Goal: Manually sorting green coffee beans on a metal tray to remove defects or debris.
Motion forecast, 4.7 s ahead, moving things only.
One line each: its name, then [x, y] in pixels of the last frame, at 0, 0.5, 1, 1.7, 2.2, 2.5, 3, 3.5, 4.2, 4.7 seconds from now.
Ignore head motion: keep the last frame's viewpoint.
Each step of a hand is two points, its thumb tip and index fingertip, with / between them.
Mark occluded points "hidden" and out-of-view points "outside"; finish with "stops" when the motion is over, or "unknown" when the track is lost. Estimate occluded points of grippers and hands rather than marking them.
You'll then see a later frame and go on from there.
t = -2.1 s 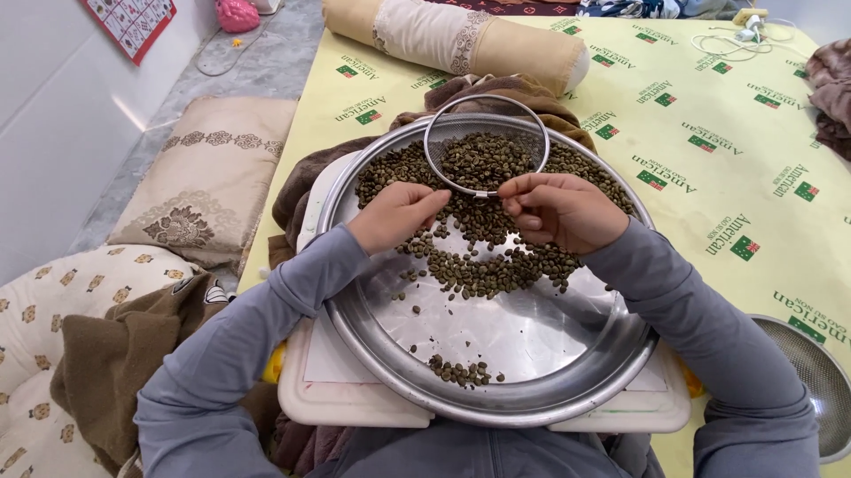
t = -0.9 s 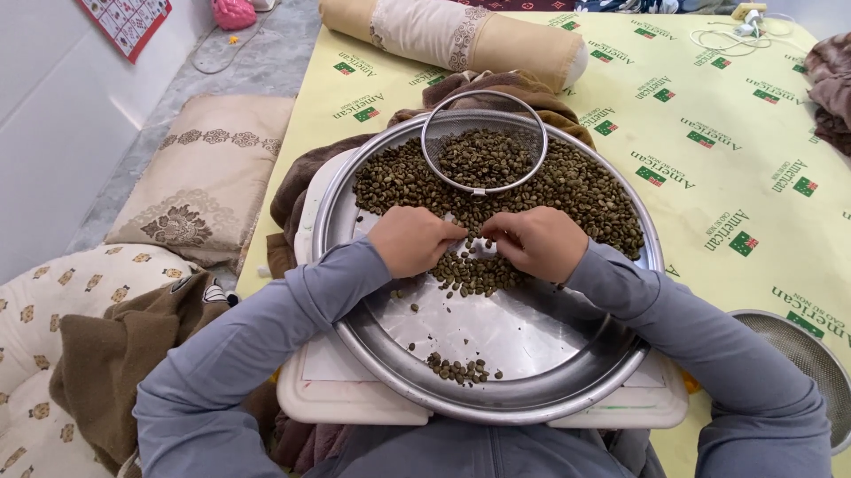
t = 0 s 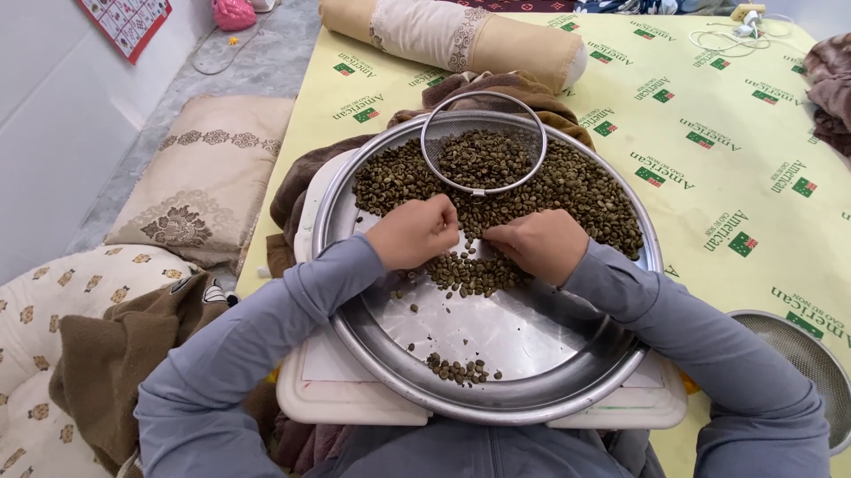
left hand: [455, 224]/[450, 225] [432, 207]/[437, 203] [423, 204]/[441, 199] [421, 210]/[439, 214] [421, 208]/[441, 224] [439, 213]/[440, 224] [442, 222]/[441, 223] stops
right hand: [501, 240]/[486, 231] [499, 233]/[492, 224] [498, 223]/[494, 217] [521, 202]/[505, 202] [503, 229]/[491, 223] [496, 239]/[483, 230] [493, 241]/[487, 237] [489, 247]/[476, 239] [499, 214]/[498, 215] [497, 221]/[500, 219]

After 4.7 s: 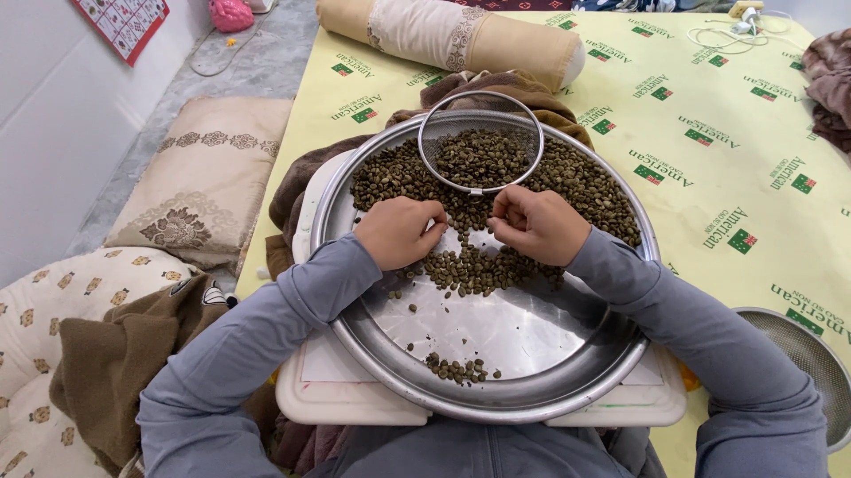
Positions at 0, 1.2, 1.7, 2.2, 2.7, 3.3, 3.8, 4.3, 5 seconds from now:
left hand: [440, 222]/[440, 223] [439, 222]/[439, 223] [439, 222]/[439, 224] [440, 222]/[440, 223] [440, 222]/[441, 222] [438, 229]/[442, 222] [427, 203]/[431, 207] [429, 208]/[443, 226] [434, 213]/[439, 231]
right hand: [496, 219]/[498, 218] [496, 216]/[496, 216] [511, 211]/[507, 215] [506, 222]/[493, 218] [489, 239]/[485, 234] [511, 197]/[514, 210] [516, 204]/[508, 210] [510, 245]/[502, 243] [499, 244]/[498, 247]

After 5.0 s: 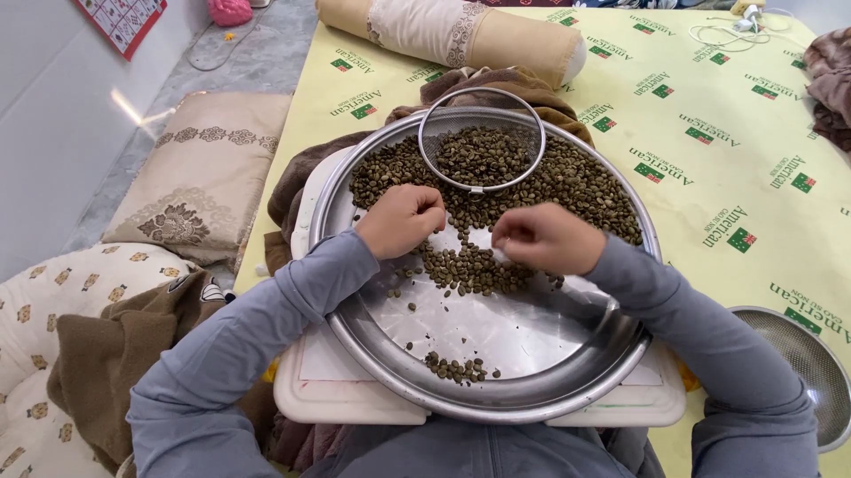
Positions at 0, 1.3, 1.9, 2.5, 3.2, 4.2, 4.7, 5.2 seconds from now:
green coffee beans: [469, 268] [497, 279] [493, 289] [484, 280] [517, 286] [484, 280] [483, 281] [506, 292]
left hand: [434, 211]/[440, 229] [497, 262]/[502, 261] [513, 266]/[513, 263] [512, 242]/[519, 255] [519, 276]/[520, 275] [505, 225]/[502, 234] [490, 221]/[499, 230] [513, 276]/[516, 276]
right hand: [500, 242]/[499, 245] [531, 277]/[525, 267] [575, 212]/[563, 218] [578, 219]/[565, 230] [543, 269]/[538, 260] [550, 251]/[544, 250] stops

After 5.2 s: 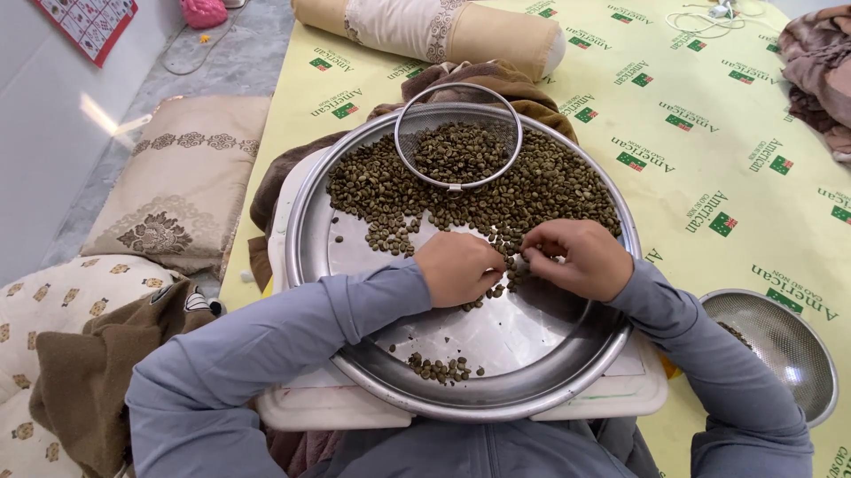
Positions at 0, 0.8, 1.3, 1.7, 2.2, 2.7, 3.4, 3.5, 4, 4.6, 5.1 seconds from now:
green coffee beans: [487, 287] [464, 279] [480, 289] [479, 289] [478, 289] [463, 279] stops
left hand: [493, 271]/[497, 271] [499, 225]/[485, 245] [484, 258]/[487, 255] [483, 258]/[489, 252] [489, 256]/[493, 254] [485, 221]/[488, 228] [475, 223]/[490, 226] [475, 224]/[487, 223] [482, 242]/[484, 241] [486, 233]/[481, 237] [476, 228]/[486, 243]
right hand: [531, 250]/[523, 248] [559, 209]/[558, 225] [549, 226]/[534, 234] [543, 235]/[526, 241] [544, 236]/[528, 243] [543, 238]/[528, 245] [524, 253]/[511, 248] [518, 258]/[505, 253] [518, 261]/[502, 253] [514, 260]/[504, 249] [505, 262]/[496, 252]

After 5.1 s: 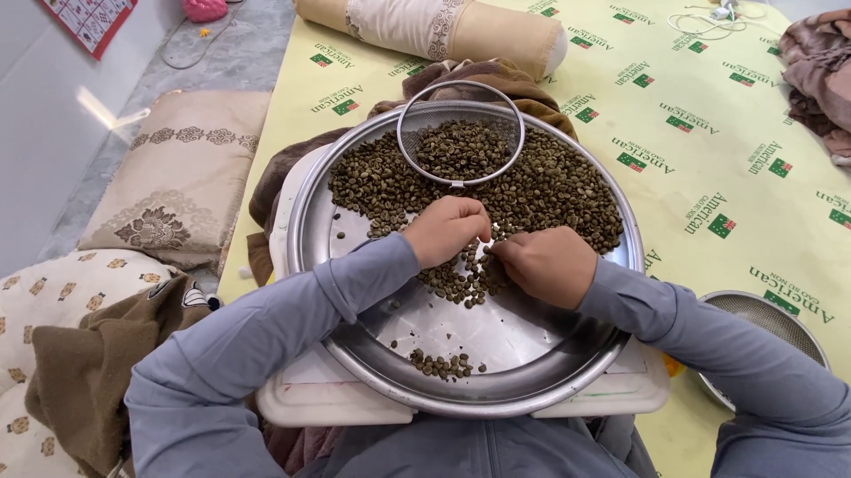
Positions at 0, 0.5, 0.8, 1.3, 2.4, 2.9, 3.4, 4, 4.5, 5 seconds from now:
green coffee beans: [463, 279] [464, 284] [468, 282] [470, 285] [452, 268] [452, 268] [452, 268] [452, 268] [452, 268] [445, 272]
left hand: [478, 225]/[488, 241] [471, 248]/[479, 252] [469, 255]/[473, 256] [475, 258]/[475, 253] [483, 210]/[480, 215] [460, 131]/[456, 132] [443, 149]/[445, 141] [432, 185]/[437, 171] [431, 190]/[431, 189] [433, 215]/[431, 217]
right hand: [507, 259]/[498, 249] [499, 259]/[497, 246] [500, 268]/[492, 257] [508, 250]/[502, 246] [518, 239]/[502, 236] [505, 251]/[500, 243] [505, 251]/[502, 243] [454, 105]/[460, 97] [455, 178]/[455, 171] [473, 273]/[478, 265]

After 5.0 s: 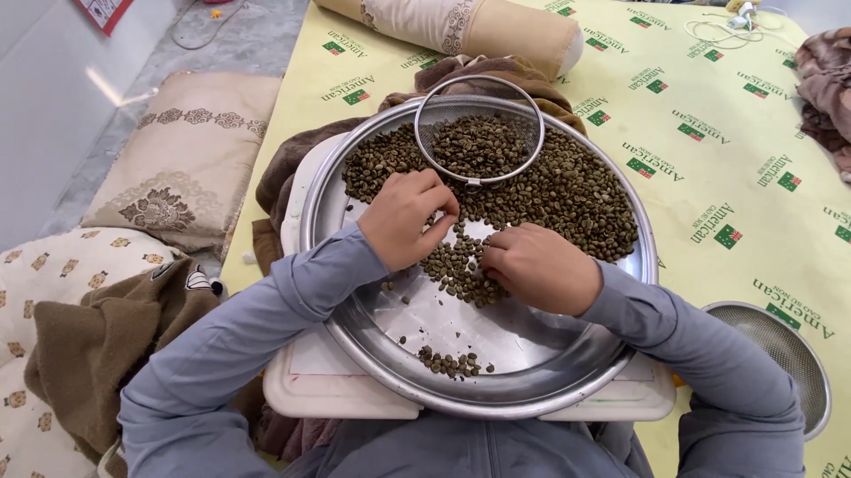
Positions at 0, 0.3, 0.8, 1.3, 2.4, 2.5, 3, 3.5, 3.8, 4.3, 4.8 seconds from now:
left hand: [454, 211]/[452, 213] [461, 245]/[457, 243] [459, 239]/[454, 239] [459, 237]/[454, 238] [456, 240]/[453, 241] [456, 248]/[452, 248] [451, 264]/[448, 260] [462, 274]/[453, 268] [442, 244]/[449, 243] [440, 263]/[453, 275] [446, 278]/[447, 279]
right hand: [489, 272]/[495, 264] [495, 280]/[494, 269] [477, 286]/[479, 280] [476, 281]/[484, 274] [498, 240]/[490, 247] [498, 236]/[488, 248] [484, 271]/[480, 266] [492, 258]/[483, 251] [478, 286]/[476, 281] [492, 248]/[484, 258] [499, 238]/[478, 253]

